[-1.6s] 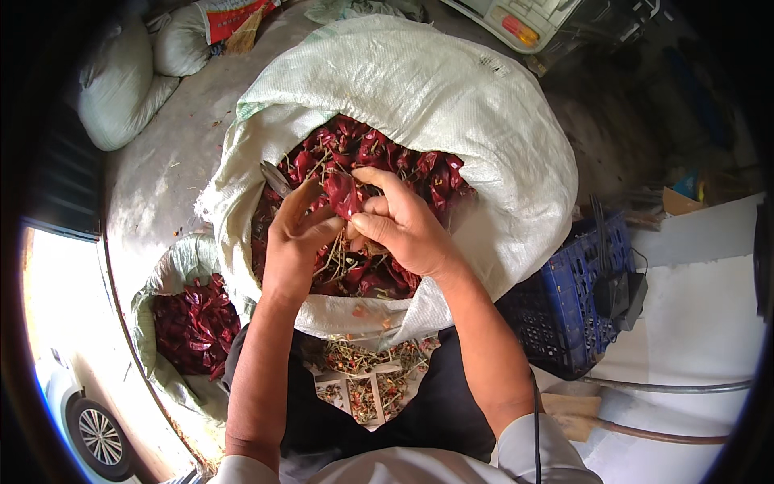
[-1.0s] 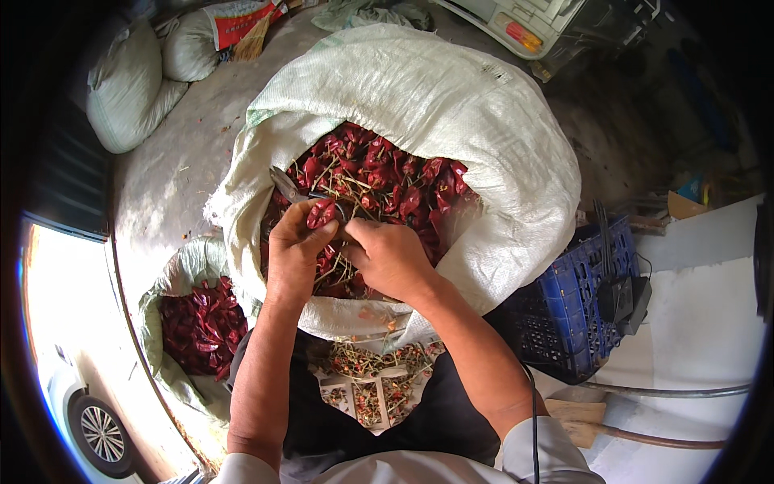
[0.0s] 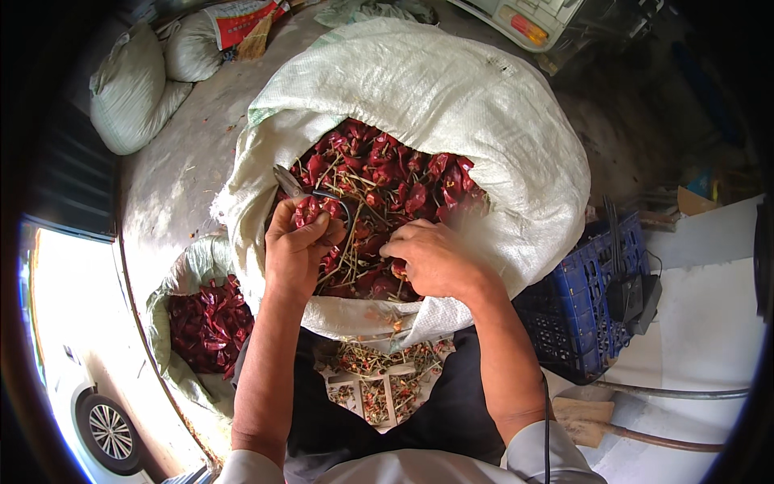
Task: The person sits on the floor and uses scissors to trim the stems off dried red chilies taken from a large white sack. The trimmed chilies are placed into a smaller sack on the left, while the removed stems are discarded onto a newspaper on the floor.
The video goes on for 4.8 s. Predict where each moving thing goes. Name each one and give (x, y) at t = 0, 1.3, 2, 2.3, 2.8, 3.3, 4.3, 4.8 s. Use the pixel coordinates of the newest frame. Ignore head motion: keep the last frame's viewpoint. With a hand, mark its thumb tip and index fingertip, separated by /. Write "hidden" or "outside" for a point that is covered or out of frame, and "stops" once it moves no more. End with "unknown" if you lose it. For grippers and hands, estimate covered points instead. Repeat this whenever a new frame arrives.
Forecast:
orange-red dried chili: (400, 269) hidden (359, 243) (343, 236) (332, 236) (337, 235) (308, 229) (334, 244)
pale chili stem with cap: hidden hidden (384, 187) (376, 187) (367, 203) hidden hidden hidden
left hand: (325, 216)/(316, 201) (357, 243)/(356, 219) (355, 234)/(357, 230) (341, 221)/(343, 216) (329, 204)/(330, 223) (337, 211)/(341, 221) (296, 198)/(310, 199) (339, 217)/(339, 211)
right hand: (410, 266)/(389, 255) (356, 225)/(377, 229) (400, 174)/(390, 196) (391, 180)/(387, 196) (368, 209)/(371, 207) (353, 225)/(363, 224) (411, 221)/(434, 211) (394, 192)/(399, 186)

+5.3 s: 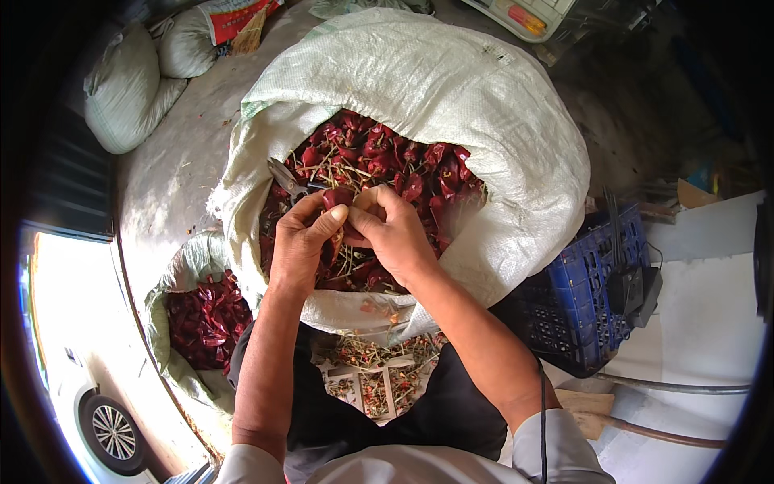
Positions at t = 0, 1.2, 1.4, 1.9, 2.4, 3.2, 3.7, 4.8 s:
dried red chili: (337, 198) (324, 210) (305, 206) hidden hidden hidden hidden hidden
dried red chili: hidden hidden hidden (380, 191) (346, 225) (332, 221) (338, 218) hidden
left hand: (341, 208)/(343, 200) (338, 216)/(332, 213) (320, 205)/(315, 208) (329, 212)/(325, 201) (346, 238)/(356, 204) (349, 230)/(344, 212) (347, 224)/(345, 207) (204, 298)/(186, 286)
right hand: (351, 207)/(355, 209) (375, 291)/(353, 275) (416, 255)/(390, 248) (378, 210)/(389, 208) (364, 207)/(355, 213) (349, 211)/(362, 212) (354, 205)/(356, 218) (426, 207)/(428, 195)

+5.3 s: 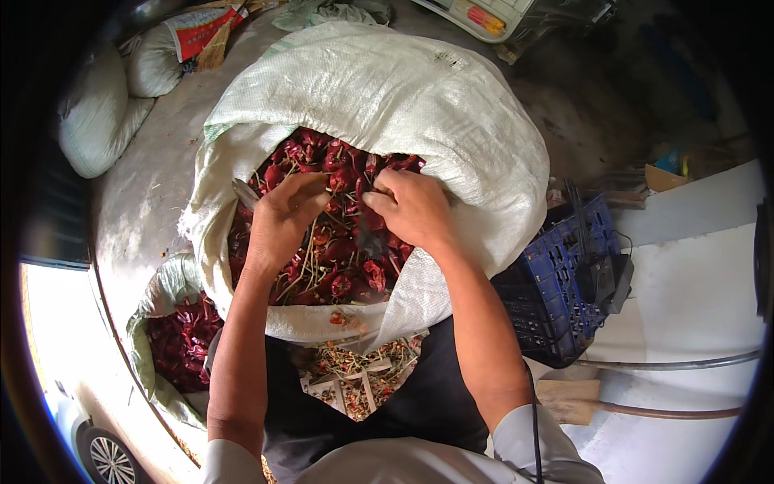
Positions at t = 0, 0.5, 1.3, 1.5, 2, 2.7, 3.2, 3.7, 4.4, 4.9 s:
dried red chili: hidden (313, 180) (304, 195) (307, 196) (316, 199) (328, 205) (320, 202) (308, 204) (296, 207) hidden
left hand: (327, 200)/(322, 178) (309, 176)/(313, 170) (302, 187)/(306, 171) (303, 178)/(303, 170) (330, 192)/(330, 176) (333, 203)/(336, 212) (324, 203)/(334, 204) (335, 206)/(333, 202) (293, 189)/(299, 170) (310, 182)/(311, 191)
right hand: (371, 196)/(384, 192) (340, 182)/(350, 177) (310, 190)/(323, 188) (315, 167)/(329, 169) (328, 173)/(340, 174) (344, 183)/(337, 191) (331, 185)/(348, 217) (342, 190)/(362, 206) (309, 263)/(343, 247) (348, 217)/(359, 218)

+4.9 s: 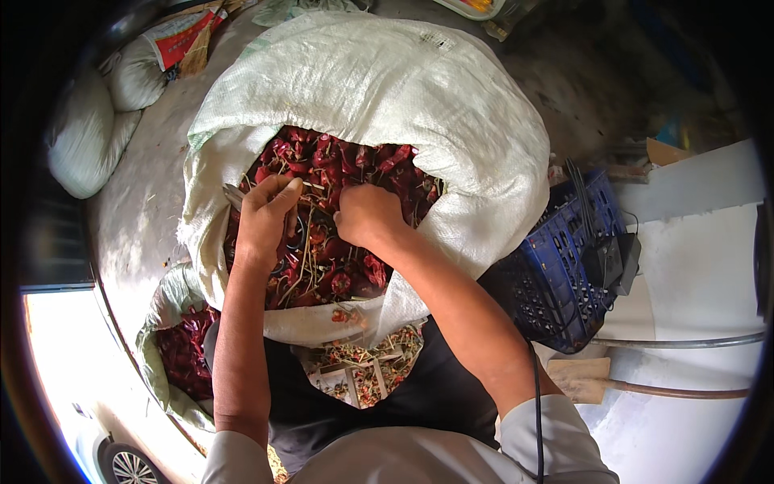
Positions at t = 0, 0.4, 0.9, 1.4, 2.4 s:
dried red chili: hidden (304, 205) (299, 197) (300, 218) (276, 209)
left hand: (296, 182)/(299, 191) (307, 191)/(301, 183) (302, 202)/(298, 183) (312, 227)/(303, 201) (288, 217)/(281, 193)
right hand: (341, 212)/(353, 211) (311, 209)/(319, 207) (305, 203)/(320, 199) (304, 200)/(315, 217) (318, 260)/(321, 256)

